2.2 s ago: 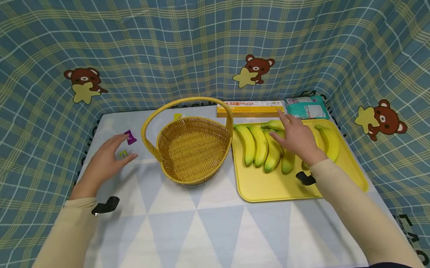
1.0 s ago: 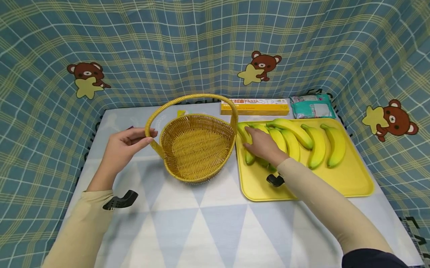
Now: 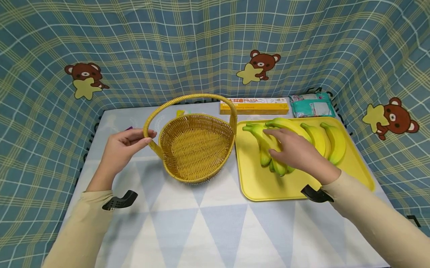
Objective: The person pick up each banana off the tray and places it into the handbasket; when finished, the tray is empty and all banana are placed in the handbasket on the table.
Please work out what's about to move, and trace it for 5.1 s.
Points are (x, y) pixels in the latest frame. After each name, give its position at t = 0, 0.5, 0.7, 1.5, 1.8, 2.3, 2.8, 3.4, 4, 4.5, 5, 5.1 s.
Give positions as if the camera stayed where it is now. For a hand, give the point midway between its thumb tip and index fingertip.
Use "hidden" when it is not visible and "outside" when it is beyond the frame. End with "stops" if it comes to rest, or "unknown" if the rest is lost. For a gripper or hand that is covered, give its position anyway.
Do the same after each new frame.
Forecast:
yellow banana: (263, 143) (234, 144) (218, 138) (190, 151) stops
yellow banana: (261, 138) (261, 138) (261, 138) (261, 138) (261, 138) (261, 138) (261, 138) (258, 142) (262, 142) (266, 150) (225, 141) (219, 137)
right hand: (264, 141) (226, 139) (211, 133) (183, 146) (181, 149) (192, 148) (234, 143) (255, 137) (259, 139) (260, 148) (220, 137) (213, 134)

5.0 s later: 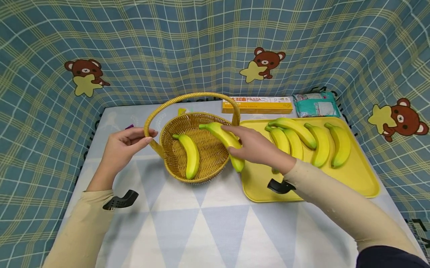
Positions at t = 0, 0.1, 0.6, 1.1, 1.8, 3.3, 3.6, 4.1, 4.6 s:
yellow banana: (229, 142) (223, 139) (210, 143) (203, 150) stops
yellow banana: (282, 142) (282, 142) (282, 142) (282, 142) (282, 142) (280, 149) (274, 154) (228, 139) (215, 138)
right hand: (222, 137) (216, 134) (204, 138) (197, 144) (229, 141) (274, 144) (265, 148) (222, 134) (209, 132)

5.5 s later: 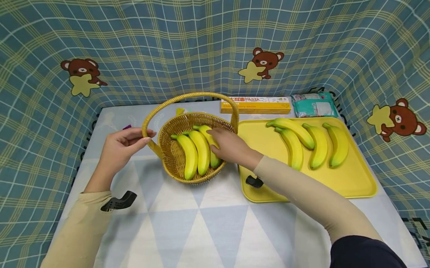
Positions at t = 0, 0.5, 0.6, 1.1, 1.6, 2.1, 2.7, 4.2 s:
yellow banana: (295, 149) (295, 149) (295, 149) (295, 149) (294, 150) (280, 148) (238, 146) (184, 152)
right hand: (207, 138) (241, 143) (252, 143) (291, 140) (288, 142) (273, 143) (227, 140) (175, 146)

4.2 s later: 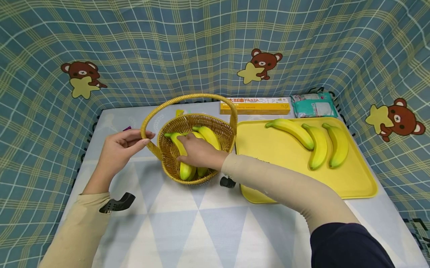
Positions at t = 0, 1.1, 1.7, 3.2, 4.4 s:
yellow banana: (294, 128) (294, 128) (291, 128) (269, 148) (199, 149)
right hand: (175, 147) (249, 141) (288, 125) (259, 143) (192, 140)

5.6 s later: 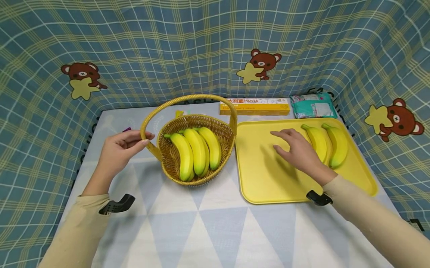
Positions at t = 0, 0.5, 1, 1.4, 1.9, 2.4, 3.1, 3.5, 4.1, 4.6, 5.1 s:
yellow banana: (319, 144) (317, 145) (319, 146) (314, 145) (299, 147) (259, 152) (213, 139) (209, 142) stops
right hand: (272, 140) (310, 136) (316, 138) (309, 136) (288, 141) (248, 145) (206, 130) (202, 133) (216, 138) (267, 137) (314, 130)

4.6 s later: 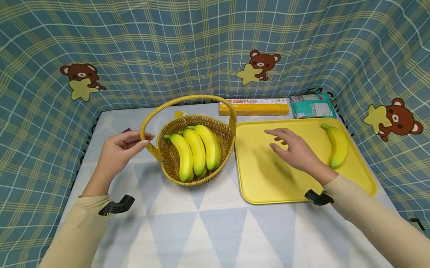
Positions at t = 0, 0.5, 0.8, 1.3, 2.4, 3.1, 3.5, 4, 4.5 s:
yellow banana: (339, 144) (339, 144) (336, 145) (339, 146) (319, 142) (269, 143) (237, 145) (205, 143) (190, 149)
right hand: (266, 138) (313, 131) (333, 131) (340, 135) (306, 132) (260, 141) (227, 141) (194, 138) (173, 143)

